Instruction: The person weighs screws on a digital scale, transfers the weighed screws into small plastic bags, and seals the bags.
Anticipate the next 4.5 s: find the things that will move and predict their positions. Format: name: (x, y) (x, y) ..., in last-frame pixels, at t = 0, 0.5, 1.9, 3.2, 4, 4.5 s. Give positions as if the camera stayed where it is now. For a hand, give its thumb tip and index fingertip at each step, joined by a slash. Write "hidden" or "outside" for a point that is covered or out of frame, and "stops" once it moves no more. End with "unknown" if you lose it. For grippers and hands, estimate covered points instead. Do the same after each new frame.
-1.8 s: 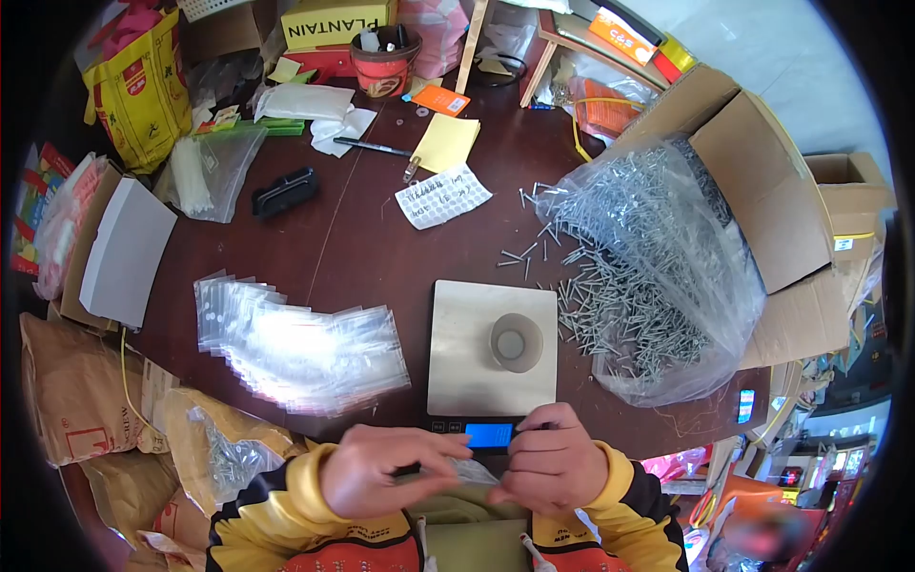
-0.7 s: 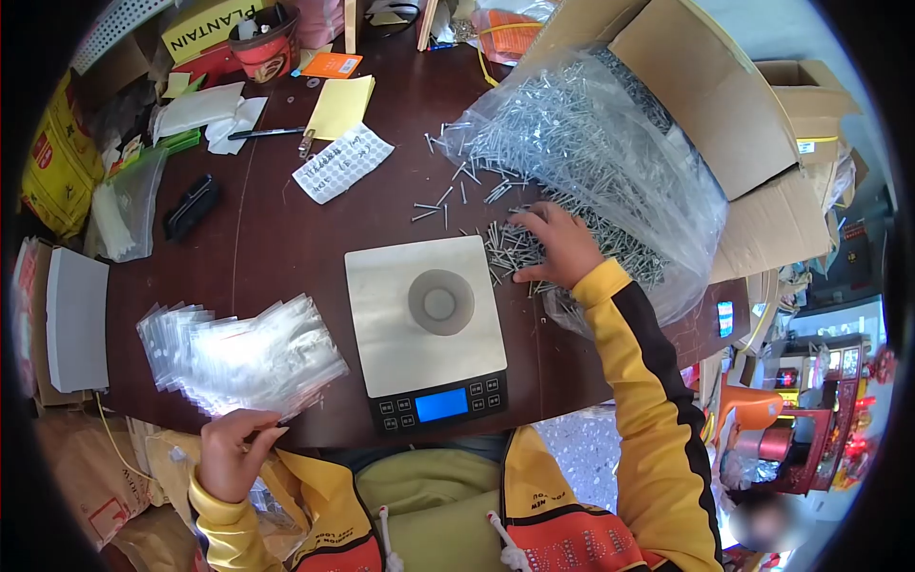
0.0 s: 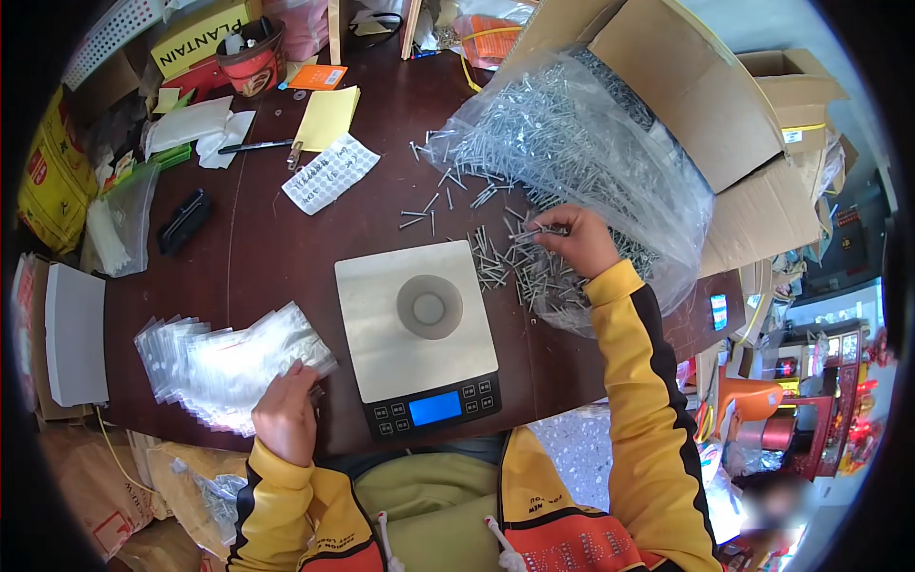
small clear zip bag: (312, 355) (318, 363) (318, 418) (422, 458) (399, 466) (352, 433)
handful of silver screws: (542, 232) (537, 240) (425, 305) stops
left hand: (304, 389)/(311, 372) (312, 385)/(313, 374) (312, 403)/(301, 394) (421, 491)/(410, 486) (405, 487)/(392, 489) (352, 446)/(344, 445)
right hand: (535, 242)/(533, 226) (530, 250)/(526, 236) (548, 265)/(555, 259) (471, 339)/(471, 323) (446, 309)/(437, 302) (554, 265)/(556, 236)

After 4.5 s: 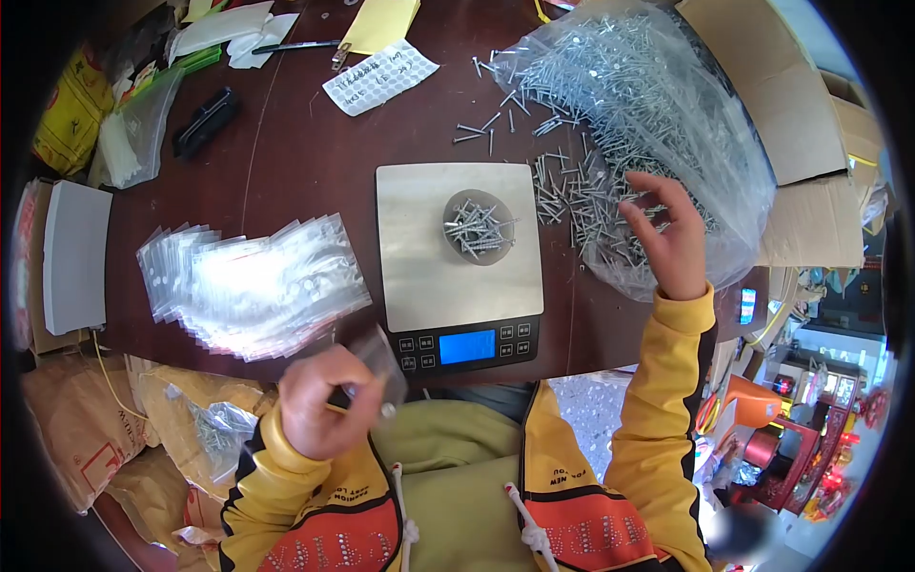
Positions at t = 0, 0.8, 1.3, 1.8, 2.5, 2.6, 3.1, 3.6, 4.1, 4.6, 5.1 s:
small translucent plastic cup: (478, 227) (482, 240) (478, 249) (478, 249) (478, 249) (478, 249) (478, 249) (483, 274) (482, 317) (460, 320) (490, 248)
small clear zip bag: (376, 369) (407, 306) (364, 304) (340, 309) (343, 310) (346, 309) (346, 309) (405, 316) (419, 327) (415, 327) (395, 314)
handful of silver screws: (476, 227) (483, 239) (476, 249) (476, 249) (476, 249) (476, 249) (476, 249) (473, 267) (427, 322) (419, 333) (398, 318)
left hand: (373, 384)/(365, 383) (404, 336)/(402, 331) (364, 337)/(363, 335) (340, 345)/(336, 338) (344, 342)/(341, 334) (347, 342)/(344, 335) (343, 335)/(344, 329) (399, 352)/(403, 347) (415, 364)/(432, 350) (423, 362)/(430, 352) (391, 343)/(393, 340)
right hand: (624, 209)/(630, 179) (482, 287)/(504, 200) (484, 293)/(509, 223) (529, 237)/(529, 226) (524, 239)/(526, 236) (524, 241)/(527, 240) (616, 203)/(625, 184) (473, 320)/(476, 241) (495, 356)/(444, 315) (479, 346)/(416, 326) (491, 290)/(514, 208)

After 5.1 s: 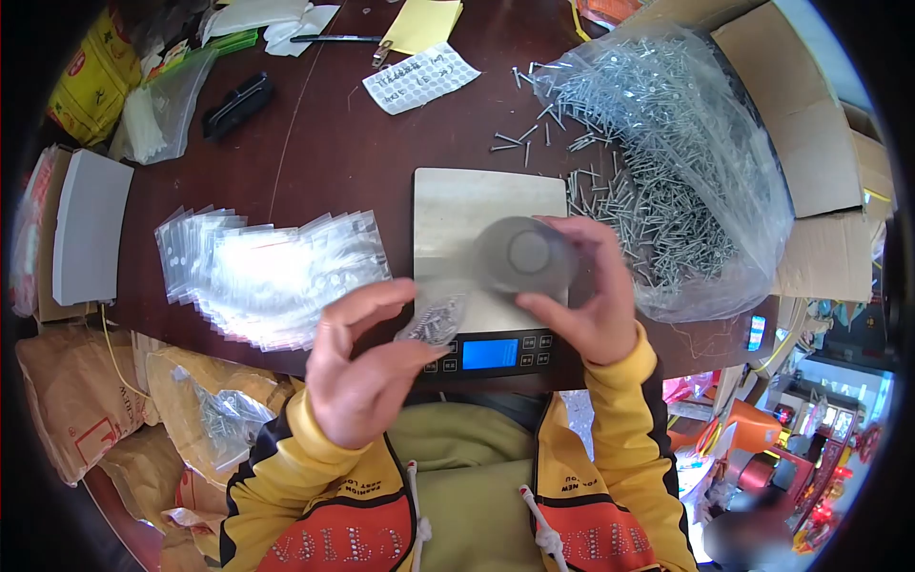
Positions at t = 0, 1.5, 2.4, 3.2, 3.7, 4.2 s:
small translucent plastic cup: (523, 259) (504, 258) stops
small clear zip bag: (433, 317) (269, 431) hidden hidden hidden hidden
handful of silver screws: (435, 322) (268, 435) hidden hidden hidden hidden
handful of silver screws: hidden (623, 236) (641, 220) (498, 255) stops
left hand: (425, 346)/(430, 343) (243, 450)/(249, 444) (334, 403)/(340, 384) (356, 371)/(362, 359) (373, 324)/(380, 305) (353, 302)/(365, 291)
right hand: (523, 300)/(554, 222) (614, 269)/(623, 202) (637, 235)/(630, 216) (589, 239)/(598, 207) (613, 222)/(617, 206) (614, 227)/(614, 207)

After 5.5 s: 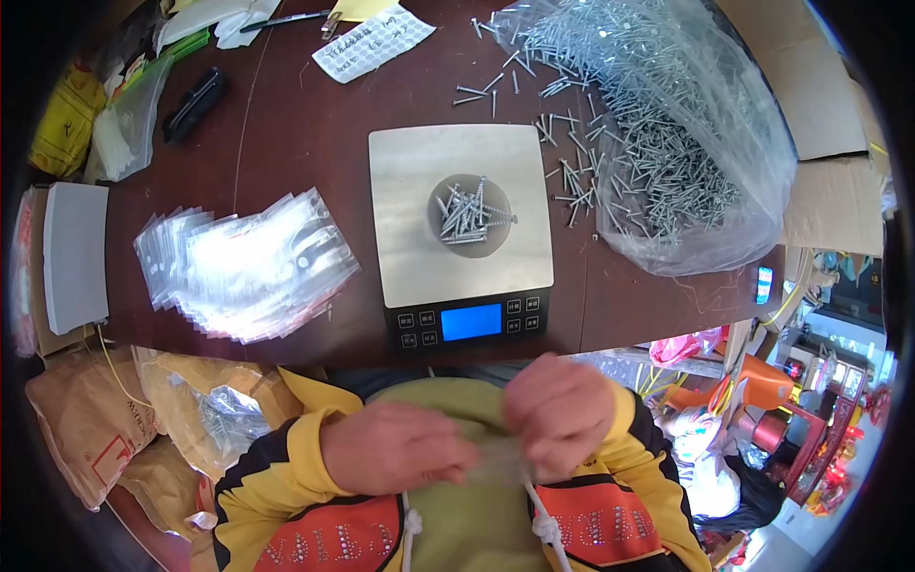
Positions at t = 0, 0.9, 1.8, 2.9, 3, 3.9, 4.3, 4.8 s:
small translucent plastic cup: (469, 216) (469, 216) (469, 216) (492, 209) (481, 211) (472, 214) stops
small clear zip bag: (493, 462) (360, 338) (338, 306) (398, 284) (395, 285) (456, 375) (296, 385) hidden
handful of silver screws: (466, 213) (466, 213) (466, 213) (412, 286) (407, 288) (455, 371) (295, 388) hidden
left hand: (457, 483)/(449, 476) (372, 377)/(371, 371) (341, 344)/(334, 339) (394, 319)/(403, 308) (380, 322)/(377, 314) (427, 393)/(428, 385) (256, 422)/(253, 417) (251, 408)/(252, 390)
right hand: (512, 458)/(535, 446) (515, 208)/(514, 185) (622, 173)/(625, 150) (500, 255)/(502, 163) (484, 252)/(494, 176) (459, 406)/(496, 391) (555, 182)/(551, 133) (622, 79)/(638, 36)

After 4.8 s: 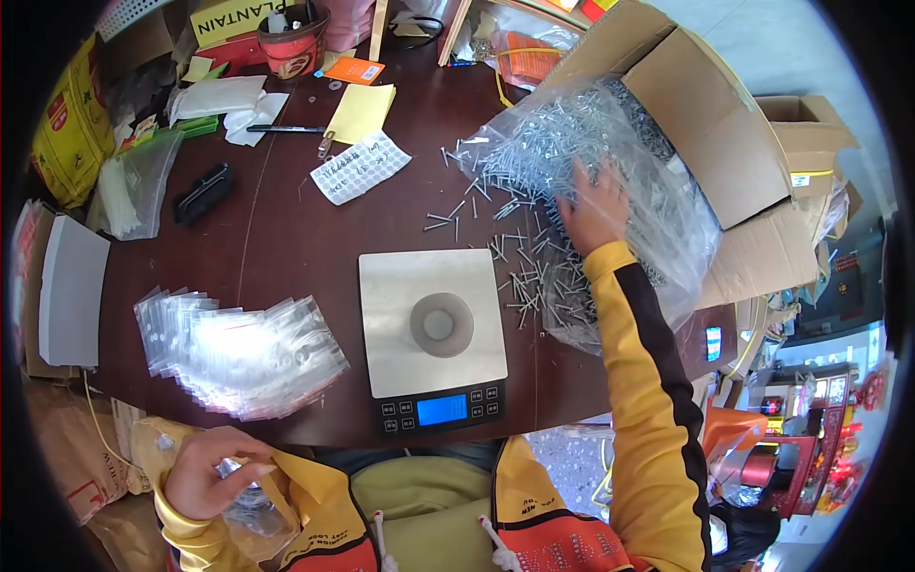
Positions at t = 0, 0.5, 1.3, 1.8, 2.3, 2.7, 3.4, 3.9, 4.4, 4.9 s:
small clear zip bag: hidden hidden hidden (325, 354) (317, 360) (318, 356) (321, 361) (319, 360) (344, 425) (355, 425)
handful of silver screws: hidden hidden hidden hidden hidden (578, 256) (483, 290) (436, 326) stops
left hand: (262, 469)/(263, 455) (283, 458)/(285, 443) (307, 427)/(307, 412) (310, 390)/(317, 374) (314, 386)/(317, 379) (315, 386)/(318, 377) (323, 387)/(324, 379) (296, 379)/(307, 365) (353, 422)/(332, 423) (361, 428)/(348, 410)
right hand: (562, 197)/(575, 157) (578, 207)/(573, 192) (548, 239)/(566, 209) (520, 241)/(540, 215) (522, 260)/(540, 229) (565, 264)/(565, 251) (493, 304)/(482, 283) (554, 274)/(548, 250) (446, 304)/(426, 287) (484, 320)/(470, 299)

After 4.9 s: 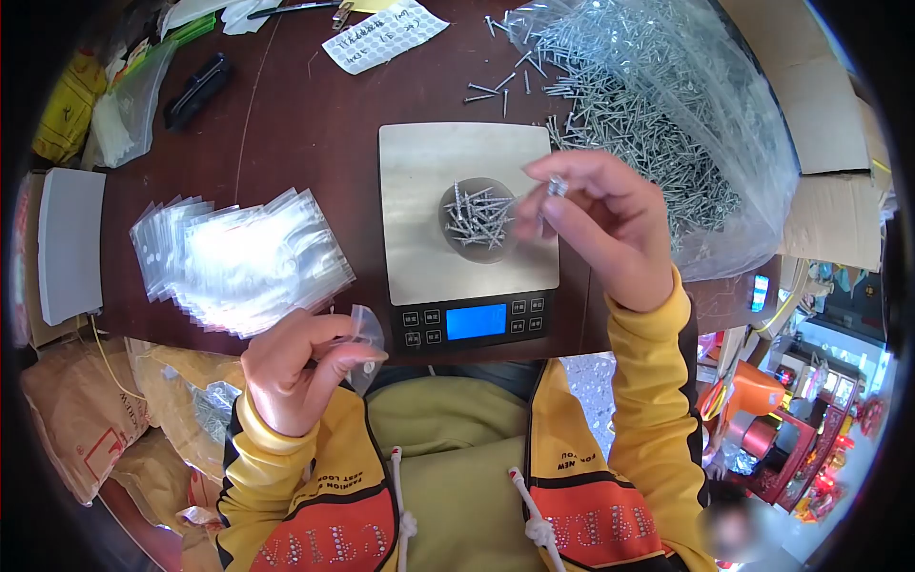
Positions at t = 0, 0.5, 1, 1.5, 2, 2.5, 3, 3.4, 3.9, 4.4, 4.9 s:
small translucent plastic cup: (478, 219) (478, 219) (478, 219) (478, 219) (478, 219) (478, 219) (478, 219) (478, 219) (478, 219) (492, 298) (502, 213)
small clear zip bag: (363, 347) (394, 373) (422, 387) (410, 367) (360, 337) (367, 352) (359, 341) (361, 341) (377, 299) (440, 303) (406, 286)
handful of silver screws: (478, 216) (478, 216) (478, 216) (478, 216) (478, 216) (478, 216) (478, 216) (478, 216) (478, 216) (471, 305) (407, 289)
left hand: (370, 351)/(354, 328) (402, 393)/(392, 350) (426, 408)/(429, 356) (387, 388)/(365, 391) (348, 378)/(336, 378) (372, 380)/(363, 383) (365, 360)/(349, 368) (354, 363)/(349, 370) (377, 330)/(368, 329) (446, 330)/(455, 317) (396, 317)/(394, 314)
right hand: (549, 210)/(531, 178) (532, 201)/(537, 190) (572, 223)/(552, 245) (543, 265)/(539, 293) (572, 210)/(569, 205) (469, 214)/(474, 203) (614, 194)/(601, 217) (617, 200)/(598, 223) (515, 261)/(553, 148) (491, 321)/(466, 280) (492, 252)/(521, 175)

